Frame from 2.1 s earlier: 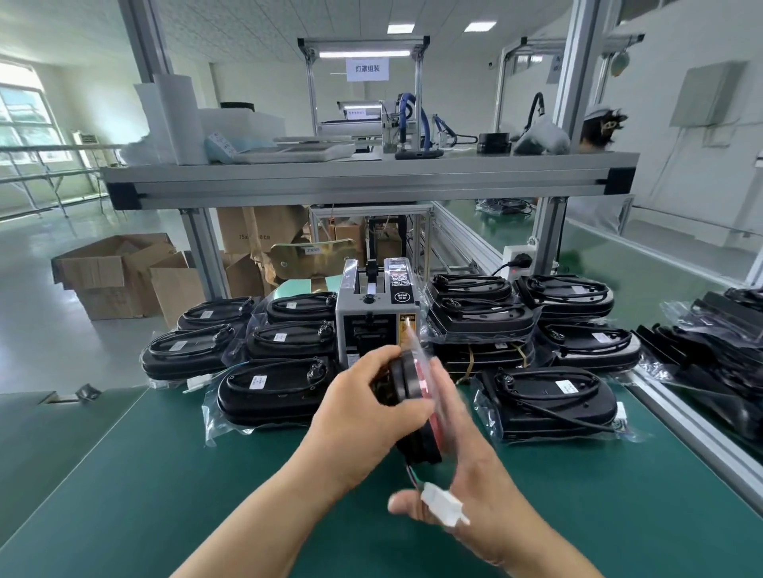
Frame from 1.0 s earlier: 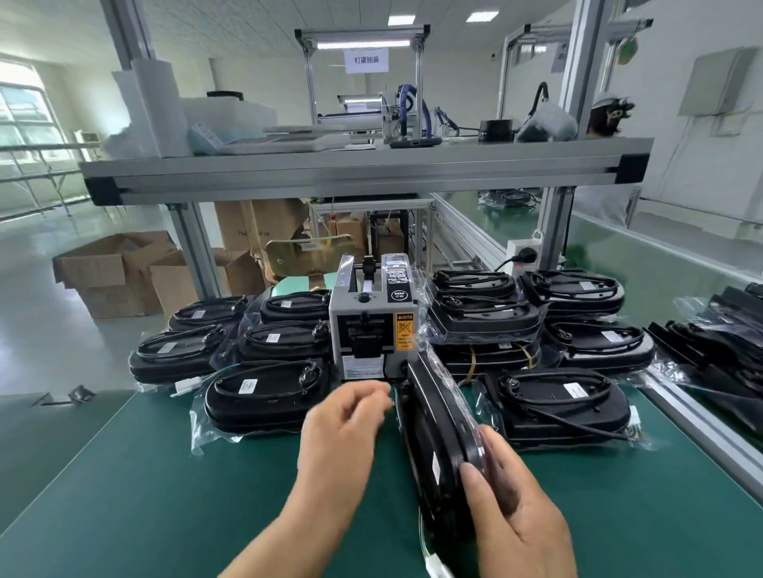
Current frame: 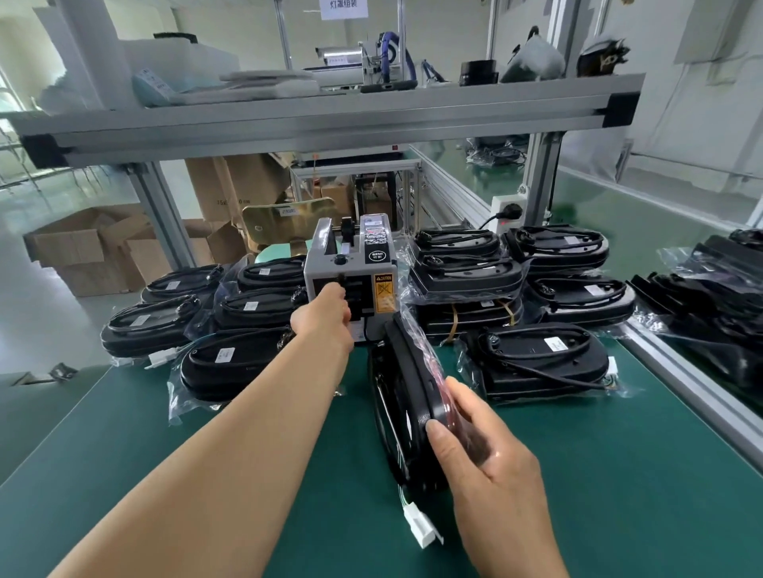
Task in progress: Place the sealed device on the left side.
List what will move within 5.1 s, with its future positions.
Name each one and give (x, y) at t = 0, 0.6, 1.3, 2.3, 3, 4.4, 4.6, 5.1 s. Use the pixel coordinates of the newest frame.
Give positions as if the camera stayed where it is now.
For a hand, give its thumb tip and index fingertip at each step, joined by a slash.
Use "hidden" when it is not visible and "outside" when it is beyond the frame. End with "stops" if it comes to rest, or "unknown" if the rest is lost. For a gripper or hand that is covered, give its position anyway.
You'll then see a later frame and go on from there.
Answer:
black oval device with clear plastic wrap: (408, 399) (415, 417) (416, 414) (416, 413) (420, 412) (425, 398) (427, 407) (420, 410)
left hand: (343, 292)/(337, 297) (429, 379)/(423, 395) (436, 384)/(421, 392) (430, 362)/(406, 373) (411, 386)/(416, 368) (418, 382)/(419, 379) (426, 382)/(425, 381) (341, 299)/(348, 304)
right hand: (427, 428)/(440, 377) (449, 407)/(427, 394) (423, 431)/(429, 388) (422, 432)/(426, 389) (425, 432)/(431, 390) (436, 315)/(440, 334) (391, 325)/(403, 327) (403, 325)/(399, 312)

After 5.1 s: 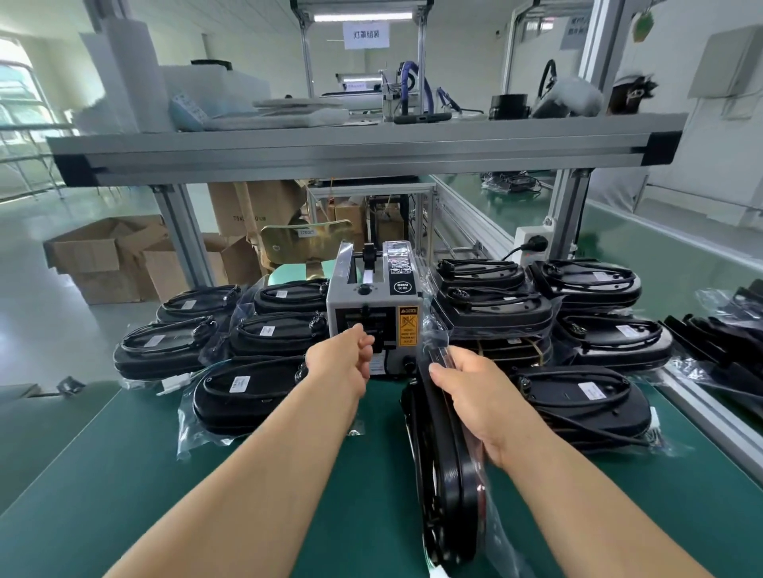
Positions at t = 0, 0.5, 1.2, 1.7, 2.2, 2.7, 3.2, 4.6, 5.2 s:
black oval device with clear plastic wrap: (448, 459) (444, 461) (444, 464) (443, 464) (443, 465) (445, 466) (448, 470) (466, 466) (459, 445)
left hand: (362, 330)/(370, 336) (360, 328)/(353, 331) (429, 353)/(422, 368) (431, 352)/(423, 366) (428, 350)/(422, 353) (437, 360)/(427, 355) (426, 369)/(411, 349) (503, 518)/(443, 409) (365, 334)/(370, 337)
right hand: (431, 364)/(425, 349) (437, 367)/(433, 353) (433, 368)/(426, 395) (433, 370)/(421, 390) (433, 367)/(416, 382) (433, 365)/(414, 370) (407, 402)/(416, 401) (514, 419)/(505, 365) (502, 411)/(492, 363)

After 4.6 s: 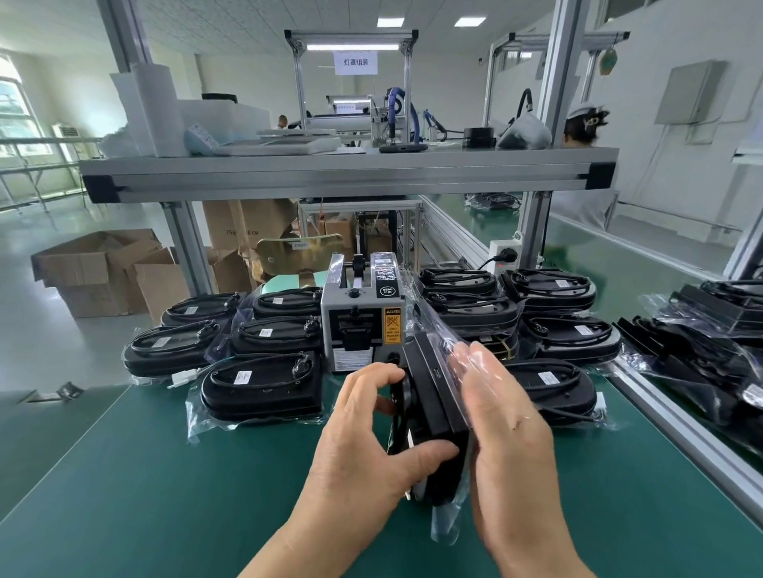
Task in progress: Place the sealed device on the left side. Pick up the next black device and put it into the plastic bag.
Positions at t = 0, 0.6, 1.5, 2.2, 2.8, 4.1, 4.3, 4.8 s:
black oval device with clear plastic wrap: (432, 415) (428, 404) (421, 409) (407, 421) (402, 422) (418, 423) (420, 413) (410, 413)
left hand: (459, 453)/(415, 375) (355, 332)/(359, 335) (419, 359)/(395, 369) (408, 369)/(399, 381) (408, 373)/(393, 381) (416, 392)/(404, 372) (420, 390)/(404, 365) (420, 438)/(400, 413)
right hand: (464, 375)/(461, 341) (462, 378)/(453, 341) (455, 363)/(419, 348) (438, 384)/(413, 347) (433, 379)/(407, 351) (456, 388)/(425, 356) (457, 391)/(433, 355) (424, 451)/(452, 382)

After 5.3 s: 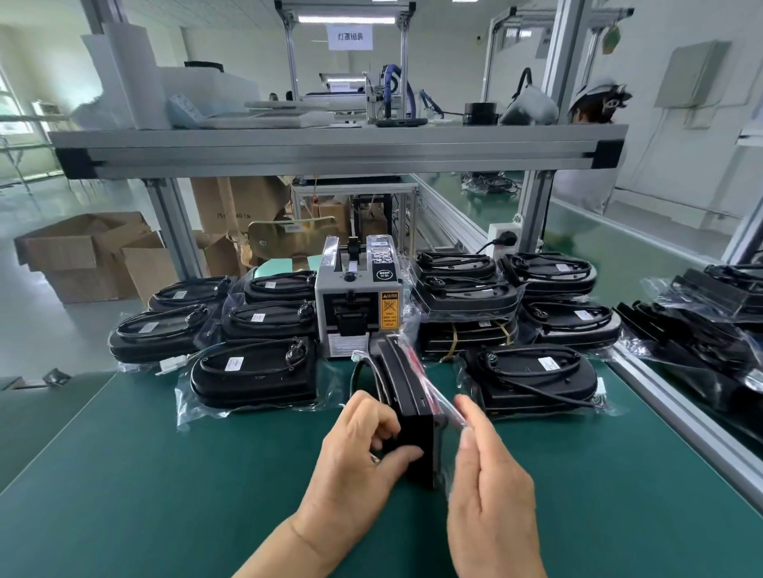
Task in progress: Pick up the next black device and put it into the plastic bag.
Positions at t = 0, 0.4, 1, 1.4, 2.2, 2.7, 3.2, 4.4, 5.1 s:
black oval device with clear plastic wrap: (409, 411) (413, 407) (402, 393) (403, 393) (410, 408) (410, 409) (407, 410) (415, 409) (419, 410)
left hand: (419, 451)/(396, 439) (429, 451)/(404, 442) (346, 320)/(345, 322) (349, 311)/(344, 315) (422, 389)/(414, 392) (423, 387)/(415, 393) (420, 388)/(411, 394) (429, 393)/(406, 382) (418, 359)/(405, 369)
right hand: (473, 436)/(456, 385) (417, 412)/(429, 372) (412, 405)/(421, 375) (410, 407)/(418, 375) (421, 410)/(416, 371) (421, 410)/(416, 374) (418, 411)/(415, 374) (414, 360)/(420, 342) (400, 315)/(392, 312)

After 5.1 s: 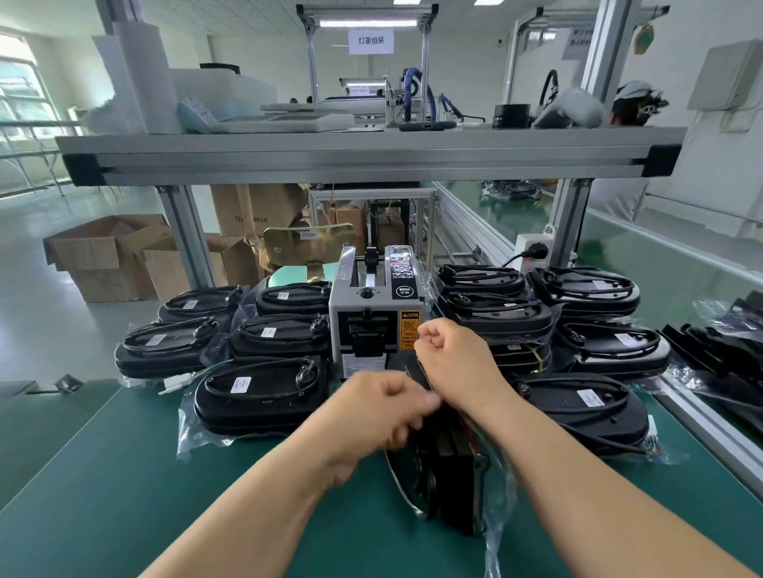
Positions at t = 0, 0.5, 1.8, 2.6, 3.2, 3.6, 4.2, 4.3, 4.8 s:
left hand: (444, 397)/(428, 408) (366, 326)/(364, 329) (418, 363)/(416, 371) (425, 362)/(417, 374) (423, 367)/(416, 373) (420, 364)/(414, 353) (415, 357)/(411, 363) (410, 357)/(409, 363) (355, 405)/(333, 392)
right hand: (422, 340)/(413, 335) (404, 386)/(415, 366) (439, 366)/(449, 382) (438, 366)/(448, 384) (436, 366)/(447, 385) (439, 368)/(443, 378) (416, 376)/(434, 380) (391, 404)/(427, 376) (426, 419)/(395, 362)

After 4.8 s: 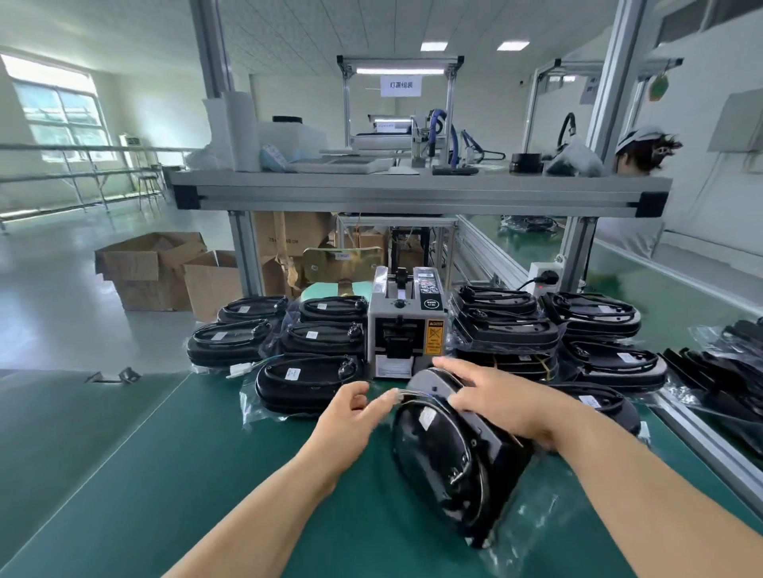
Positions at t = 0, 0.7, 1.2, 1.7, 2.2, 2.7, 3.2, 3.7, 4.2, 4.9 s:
black oval device with clear plastic wrap: (459, 453) (273, 413) (192, 388) (215, 383) (213, 388) (202, 385) stops
black oval device with clear plastic wrap: (584, 409) (584, 409) (584, 409) (584, 409) (584, 409) (584, 409) (559, 416) (555, 411) (472, 396) (458, 420)
left hand: (393, 385)/(372, 379) (203, 364)/(214, 370) (141, 361)/(141, 371) (172, 363)/(178, 367) (171, 370)/(170, 381) (328, 331)/(299, 308) (593, 432)/(560, 369) (586, 445)/(569, 387) (509, 444)/(462, 383) (478, 470)/(447, 395)
right hand: (449, 398)/(425, 355) (351, 328)/(325, 355) (202, 400)/(237, 356) (216, 408)/(250, 362) (217, 417)/(238, 368) (381, 377)/(391, 342) (662, 433)/(682, 423) (644, 447)/(664, 444) (615, 422)/(563, 425) (442, 427)/(471, 358)

